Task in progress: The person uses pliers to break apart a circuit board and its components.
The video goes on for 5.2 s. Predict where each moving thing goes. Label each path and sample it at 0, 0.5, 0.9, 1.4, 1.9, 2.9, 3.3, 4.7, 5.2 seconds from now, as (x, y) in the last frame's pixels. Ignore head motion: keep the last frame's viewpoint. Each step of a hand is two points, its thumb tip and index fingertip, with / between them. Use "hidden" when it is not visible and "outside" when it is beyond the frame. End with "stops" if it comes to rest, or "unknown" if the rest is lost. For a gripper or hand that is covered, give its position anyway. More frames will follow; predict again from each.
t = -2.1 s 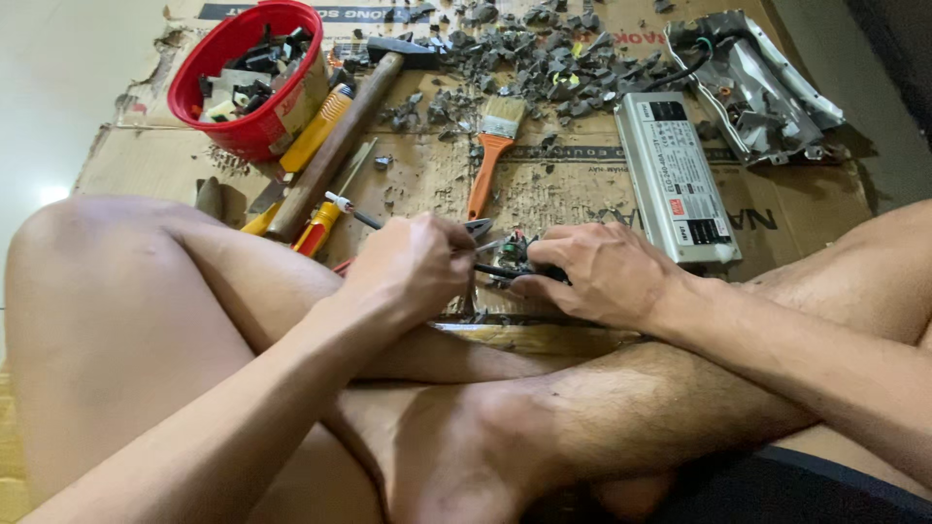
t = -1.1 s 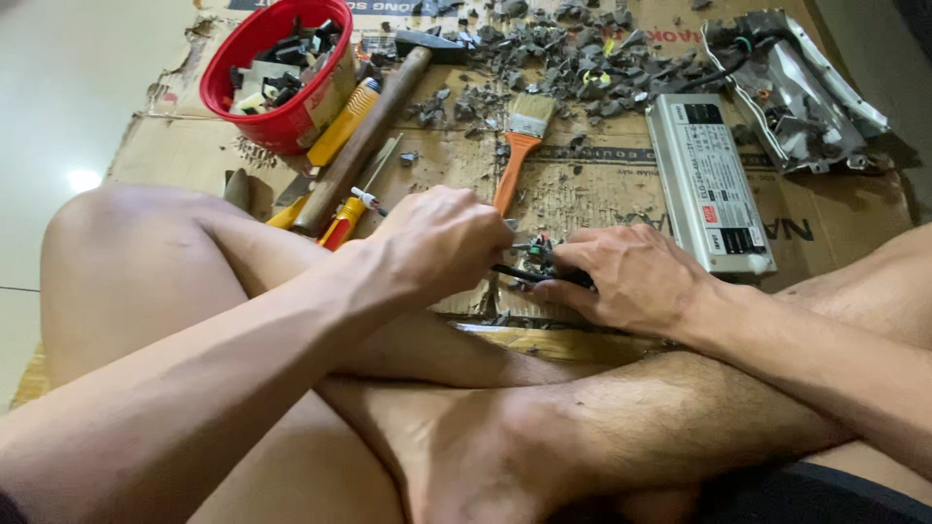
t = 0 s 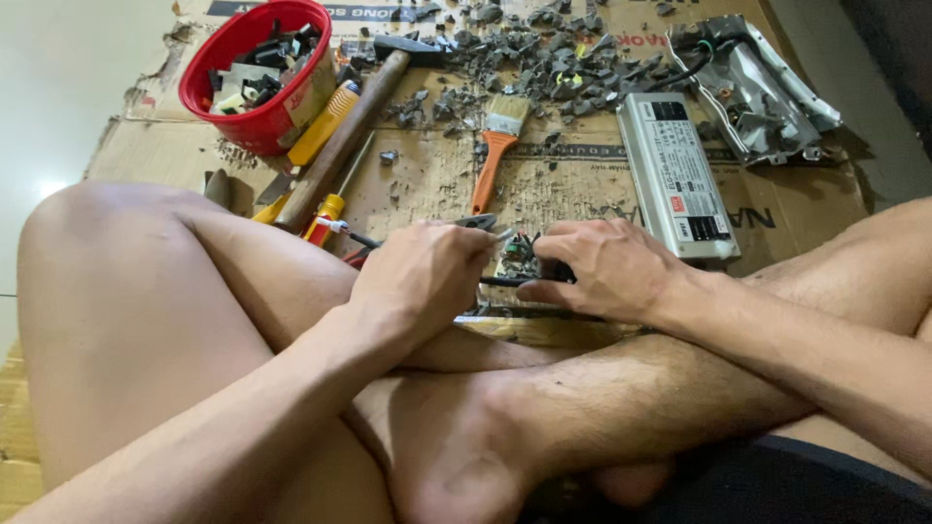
red-handled pliers: (475, 223) (475, 223) (475, 223) (475, 223) (475, 223) (453, 169) (514, 184) (530, 186) (480, 172)
circuit board: (530, 262) (531, 259) (532, 253) (566, 274) (549, 225) (633, 226) (594, 209) (562, 151) (545, 167)
black cable: (489, 281) (477, 277) (474, 266) (510, 243) (498, 266) (505, 123) (492, 111) (485, 96) (565, 125)
left hand: (478, 256)/(491, 263) (460, 244)/(478, 250) (464, 229)/(470, 244) (497, 240)/(482, 253) (472, 271)/(448, 294) (443, 178)/(421, 205) (544, 213)/(529, 241) (551, 181)/(564, 193) (489, 207)/(500, 213)
right hand: (523, 280)/(548, 278) (513, 286)/(548, 276) (506, 252)/(549, 269) (562, 245)/(564, 230) (539, 261)/(585, 220) (571, 197)/(598, 171) (564, 185)/(593, 163) (591, 185)/(581, 147) (526, 206)/(556, 163)

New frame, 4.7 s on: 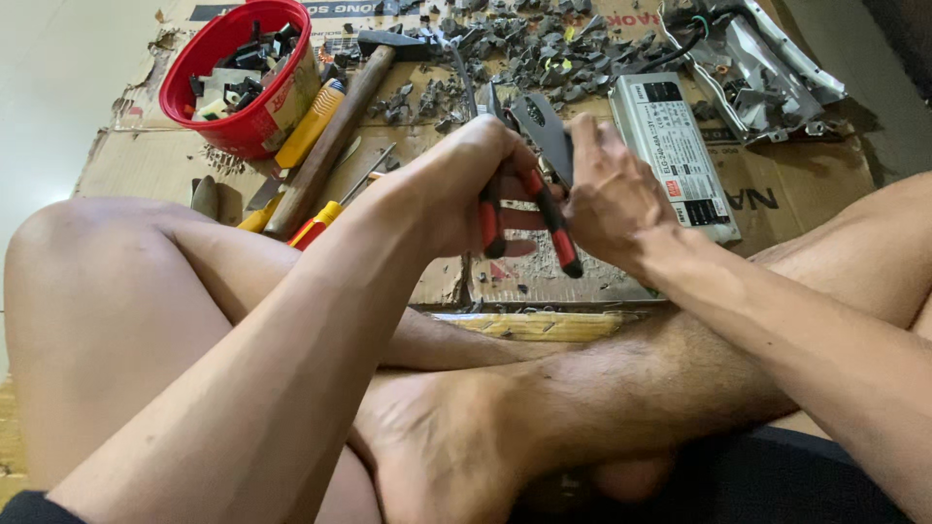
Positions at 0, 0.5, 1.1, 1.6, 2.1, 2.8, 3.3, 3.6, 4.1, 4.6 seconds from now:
red-handled pliers: (513, 182) (466, 168) (470, 180) (510, 194) (451, 173) (461, 182) (462, 174) (471, 177) (473, 168) (458, 183)
circuit board: (550, 143) (533, 160) (533, 162) (558, 163) (579, 246) (599, 231) (586, 230) (537, 197) (539, 188) (544, 189)
black cable: (467, 90) (551, 116) (555, 112) (560, 103) (553, 113) (557, 109) (553, 113) (542, 118) (545, 115) (553, 122)
left hand: (533, 175)/(548, 187) (476, 204)/(490, 210) (494, 202)/(491, 214) (547, 154)/(547, 182) (471, 198)/(469, 211) (453, 231)/(436, 240) (459, 225)/(452, 236) (470, 220)/(464, 233) (475, 214)/(470, 227) (464, 219)/(461, 236)
right hand: (581, 177)/(570, 138) (515, 202)/(545, 156) (540, 200)/(544, 148) (526, 196)/(547, 176) (527, 213)/(527, 213) (551, 177)/(564, 193) (553, 187)/(558, 194) (532, 202)/(548, 178) (505, 216)/(558, 179) (507, 214)/(558, 175)

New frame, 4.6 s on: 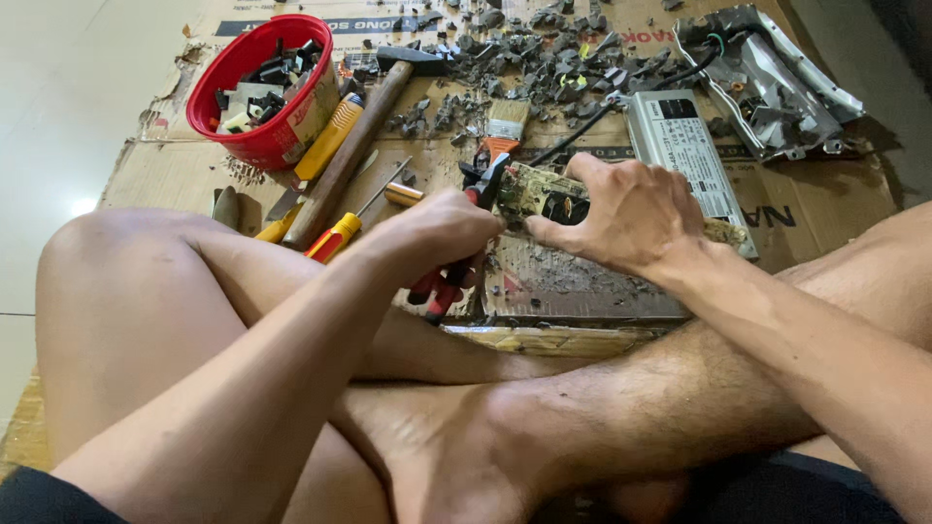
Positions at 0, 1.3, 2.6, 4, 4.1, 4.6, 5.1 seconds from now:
red-handled pliers: (476, 196) (476, 196) (416, 166) (425, 197) (427, 196) (428, 200) (350, 139)
circuit board: (561, 204) (558, 200) (561, 218) (677, 153) (653, 161) (600, 206) (585, 206)
black cable: (571, 138) (575, 147) (483, 150) (466, 125) stops
silver power supply box: (687, 163) (687, 163) (687, 163) (675, 206) (659, 203) (602, 239) (585, 231)
wooden-handled screwdriver: (408, 196) (408, 196) (408, 196) (408, 196) (408, 196) (408, 196) (463, 218)
left hand: (481, 232)/(477, 249) (491, 239)/(485, 256) (425, 191)/(412, 178) (454, 247)/(439, 245) (455, 247)/(440, 245) (452, 245)/(441, 246) (393, 192)/(386, 172)
right hand: (524, 228)/(575, 189) (532, 206)/(585, 208) (529, 200)/(581, 221) (635, 214)/(697, 151) (624, 229)/(648, 128) (580, 230)/(602, 186) (512, 222)/(518, 211)

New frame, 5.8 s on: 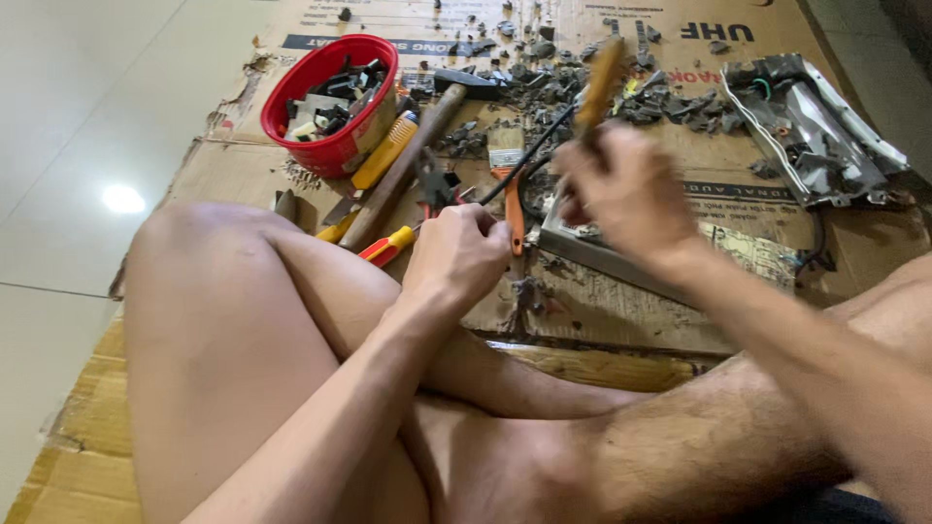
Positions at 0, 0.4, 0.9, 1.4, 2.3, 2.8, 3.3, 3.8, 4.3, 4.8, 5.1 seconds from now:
red-handled pliers: (440, 194) (453, 214) stops
wooden-handled screwdriver: (591, 116) (661, 130) (656, 132) (656, 129) (652, 124) (645, 124) (630, 128) (629, 128) (634, 126) (629, 139) (629, 142)
wooden-handled hammer: (409, 157) (409, 157) (409, 157) (419, 141) (440, 110) (509, 102) (605, 51) (604, 54) outside (610, 53) (492, 108)
left hand: (510, 229)/(507, 237) (427, 232)/(411, 223) (456, 242)/(423, 224) (400, 176)/(370, 171) (444, 165)/(439, 196) (520, 115)/(507, 151) (603, 101)/(565, 134) (565, 110)/(548, 150) outside/(627, 20) (582, 115)/(554, 143) (495, 151)/(462, 179)
right hand: (548, 150)/(558, 179) (603, 170)/(618, 179) (611, 160)/(630, 166) (609, 159)/(626, 164) (598, 166)/(616, 178) (600, 165)/(615, 179) (597, 169)/(615, 172) (597, 168)/(611, 172) (599, 164)/(611, 175) (599, 178)/(609, 176) (588, 189)/(621, 175)

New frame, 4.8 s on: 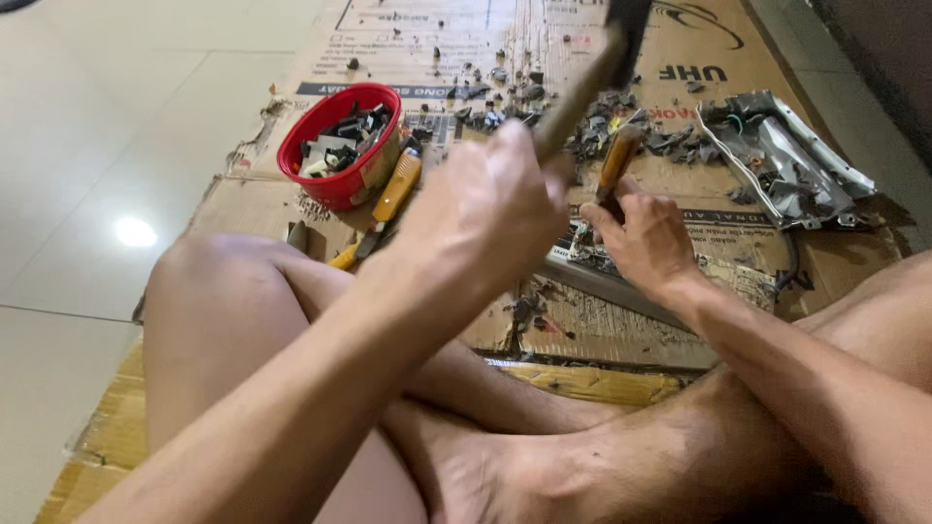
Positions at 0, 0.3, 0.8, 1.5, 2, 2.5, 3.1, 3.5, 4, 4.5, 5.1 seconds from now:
red-handled pliers: (479, 254) (479, 254) (479, 254) (479, 254) (479, 254) (479, 254) (479, 254) (479, 254) (464, 223) (455, 222) (529, 216)
circuit board: (706, 274) (706, 274) (632, 243) (629, 230) (617, 239) (630, 238) (648, 252) (643, 251) (632, 252) (646, 253) (651, 258)
wooden-handled screwdriver: (613, 172) (612, 174) (591, 184) hidden hidden (540, 237) (466, 216) (417, 203) (457, 213) stops
wooden-handled hammer: (568, 114) (483, 152) (449, 169) (396, 195) stops
left hand: (557, 158)/(537, 180) (488, 187)/(461, 212) (440, 183)/(422, 177) (622, 242)/(608, 264) (546, 220)/(549, 230) (530, 231)/(547, 249) (413, 222)/(404, 226) (409, 241)/(390, 237) (476, 224)/(423, 240) (438, 261)/(427, 259) (455, 242)/(474, 208)
right hand: (586, 208)/(597, 205) (576, 217)/(606, 204) (609, 287)/(646, 241) (642, 251)/(653, 238) (606, 277)/(638, 225) (602, 272)/(627, 225) (631, 290)/(639, 236) (610, 277)/(633, 235) (599, 284)/(623, 233) (611, 281)/(629, 233) (611, 285)/(621, 238)

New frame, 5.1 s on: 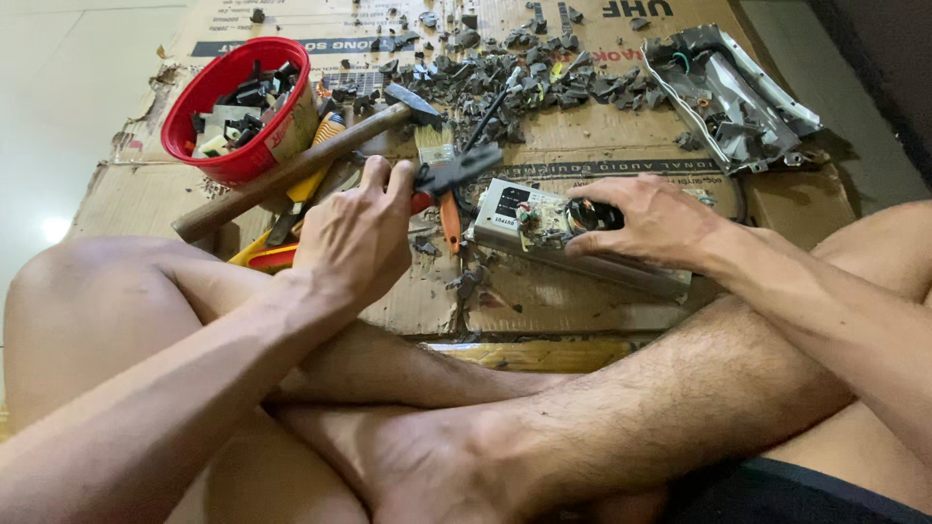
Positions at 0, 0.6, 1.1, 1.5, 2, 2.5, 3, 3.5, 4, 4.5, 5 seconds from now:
red-handled pliers: (430, 185) (459, 217) (473, 202) (494, 224) (522, 242) (489, 251) (477, 235) (464, 240) (470, 214) (501, 177) (536, 168)
left hand: (381, 216)/(400, 175) (420, 225)/(451, 185) (431, 230)/(481, 193) (459, 239)/(458, 211) (488, 259)/(476, 264) (461, 271)/(459, 275) (427, 251)/(456, 211) (456, 277)/(447, 277) (412, 232)/(437, 219) (445, 194)/(473, 168) (448, 191)/(472, 155)

